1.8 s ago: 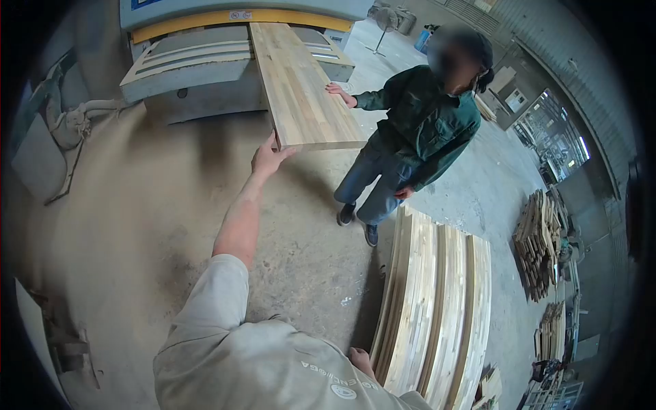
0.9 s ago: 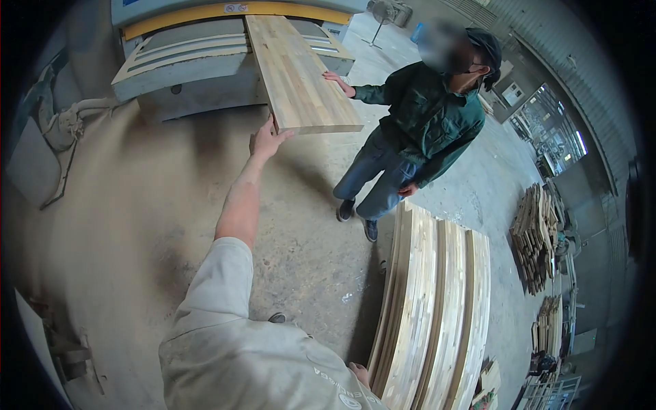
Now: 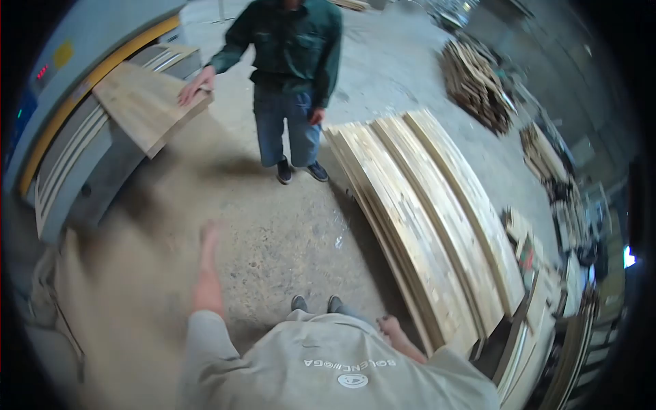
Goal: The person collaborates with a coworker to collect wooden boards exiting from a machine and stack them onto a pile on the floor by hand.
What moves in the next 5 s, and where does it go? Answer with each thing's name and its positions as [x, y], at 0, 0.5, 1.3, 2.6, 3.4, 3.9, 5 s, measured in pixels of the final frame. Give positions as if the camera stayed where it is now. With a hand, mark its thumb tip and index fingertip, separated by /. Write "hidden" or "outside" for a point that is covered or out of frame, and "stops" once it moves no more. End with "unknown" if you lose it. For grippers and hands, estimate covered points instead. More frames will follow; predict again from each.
laminated wooden board: [438, 210] [438, 210] [438, 210] [438, 210] [438, 210] [468, 270] [479, 253]
left hand: [219, 220]/[211, 220] [270, 303]/[266, 301] [336, 302]/[330, 303] [431, 276]/[423, 276] [426, 337]/[416, 338] [469, 292]/[461, 281] [493, 288]/[488, 290]
right hand: [376, 319]/[379, 323] [376, 311]/[379, 312] [416, 311]/[417, 317] [488, 326]/[487, 333] [495, 321]/[494, 329] [511, 311]/[513, 318] [502, 304]/[502, 311]

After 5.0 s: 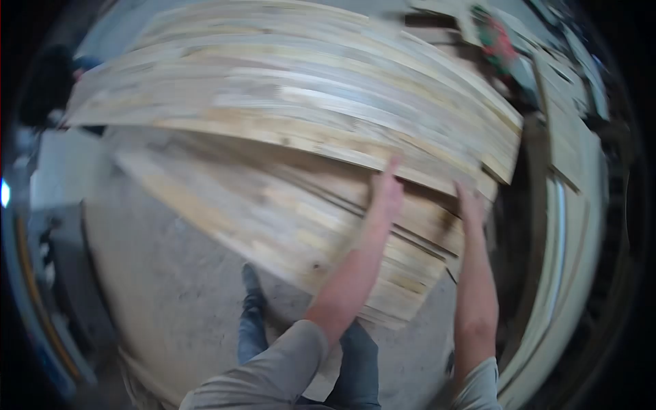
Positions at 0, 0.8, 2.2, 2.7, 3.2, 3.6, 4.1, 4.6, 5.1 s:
laminated wooden board: [287, 105] [109, 323] outside outside outside outside hidden outside outside
left hand: [396, 157]/[392, 162] outside/[249, 407] outside outside outside outside outside outside outside
right hand: [456, 183]/[473, 189] outside/[373, 390] outside outside outside outside outside outside outside

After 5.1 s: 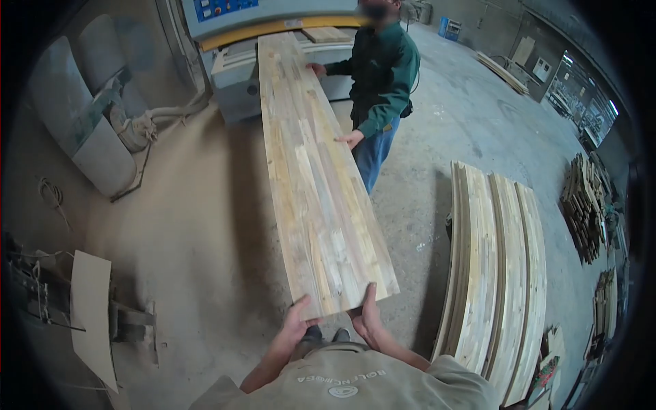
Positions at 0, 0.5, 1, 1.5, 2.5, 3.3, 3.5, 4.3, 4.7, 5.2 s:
laminated wooden board: [313, 164] [306, 152] [325, 130] [342, 120] [346, 114] [334, 129] [332, 135] [328, 129] [321, 121] [324, 114]
left hand: [309, 299]/[315, 297] [303, 263]/[310, 262] [327, 239]/[333, 242] [341, 219]/[344, 222] [323, 203]/[328, 204] [321, 201]/[325, 203] [320, 202]/[325, 203] [318, 193]/[326, 194] [314, 186]/[319, 186] [328, 173]/[322, 168]
right hand: [374, 286]/[359, 284] [375, 252]/[362, 251] [395, 232]/[383, 231] [402, 211]/[391, 215] [385, 200]/[375, 204] [379, 201]/[372, 204] [377, 199]/[369, 201] [337, 214]/[335, 191] [326, 204]/[323, 181] [328, 187]/[324, 171]

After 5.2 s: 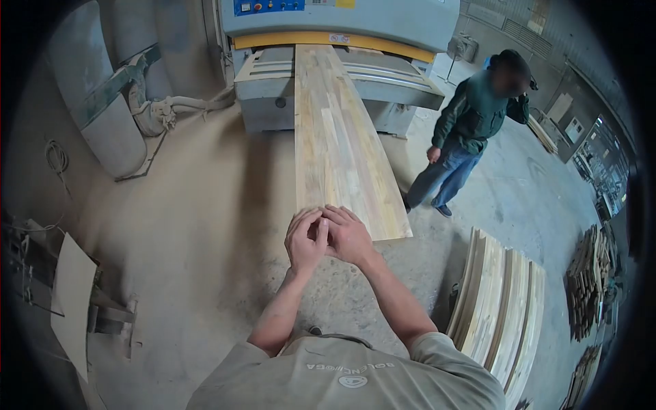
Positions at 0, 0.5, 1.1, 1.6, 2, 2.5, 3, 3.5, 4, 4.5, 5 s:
laminated wooden board: [336, 135] [343, 135] [332, 138] [334, 133] [334, 130] [359, 148] [381, 134] [381, 129] [374, 125] [368, 118] [362, 113]
left hand: [324, 221]/[318, 213] [310, 211]/[311, 207] [311, 202]/[310, 200] [312, 191]/[309, 188] [312, 183]/[310, 183] [312, 178]/[310, 177] [351, 170]/[342, 165] [346, 160]/[339, 156] [340, 152]/[334, 149] [336, 145]/[329, 141] [334, 139]/[329, 135]
right hand: [320, 241]/[319, 217] [320, 241]/[317, 216] [366, 334]/[370, 331] [360, 331]/[365, 328] [362, 331]/[366, 329] [384, 353]/[386, 351] [395, 371]/[396, 373] [409, 365]/[409, 367] [413, 382]/[412, 385] [414, 374]/[413, 376] [409, 369]/[408, 372]

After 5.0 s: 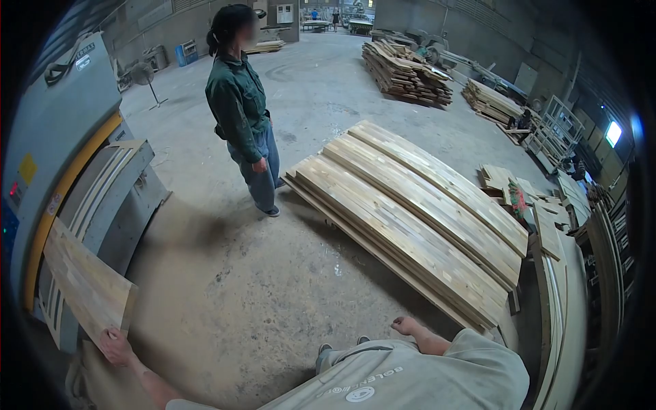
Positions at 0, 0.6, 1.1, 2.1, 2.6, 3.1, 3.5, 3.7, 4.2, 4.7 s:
laminated wooden board: [87, 287] [85, 284] [72, 260] stops
laminated wooden board: [446, 176] [446, 176] [446, 176] [446, 176] [446, 176] [496, 214] [506, 215] [510, 213] [518, 208] [503, 237]
left hand: [108, 329]/[105, 329] [102, 322]/[101, 324] [218, 329]/[211, 332] [454, 267]/[448, 265] [482, 288]/[477, 289] [509, 317]/[505, 320] [528, 269]/[522, 271] [531, 260]/[528, 260] [536, 260]/[531, 261] [529, 292]/[522, 291]
right hand: [391, 326]/[394, 323] [382, 326]/[384, 323] [420, 323]/[422, 321] [514, 295]/[514, 298] [530, 252]/[532, 259] [527, 243]/[524, 250] [536, 250]/[534, 253] [537, 263]/[534, 264] [550, 254]/[541, 256] [542, 267]/[535, 268]

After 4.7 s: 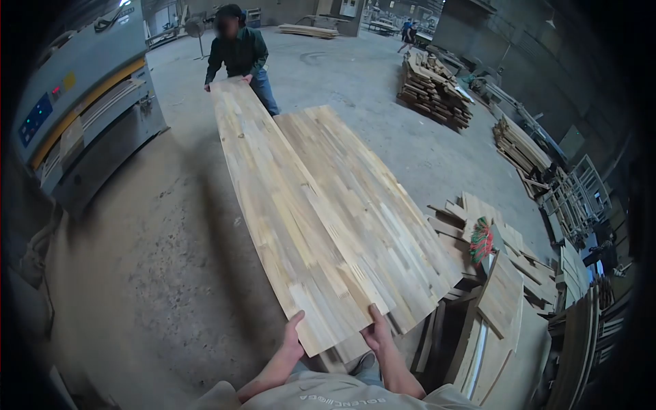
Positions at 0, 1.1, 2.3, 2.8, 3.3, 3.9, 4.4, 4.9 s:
laminated wooden board: [285, 205] [147, 209] [168, 120] [150, 118] [158, 122] [151, 128] [132, 131] [128, 117]
left hand: [303, 313]/[311, 310] [178, 322]/[188, 317] [188, 164]/[197, 166] [147, 150]/[157, 149] [158, 141]/[162, 145] [143, 144]/[148, 147] [122, 182]/[131, 178] [140, 163]/[134, 168]
right hand: [375, 305]/[368, 301] [249, 311]/[248, 310] [238, 142]/[240, 150] [208, 137]/[210, 144] [232, 129]/[231, 138] [219, 131]/[218, 143] [184, 135]/[183, 147] [178, 127]/[177, 137]

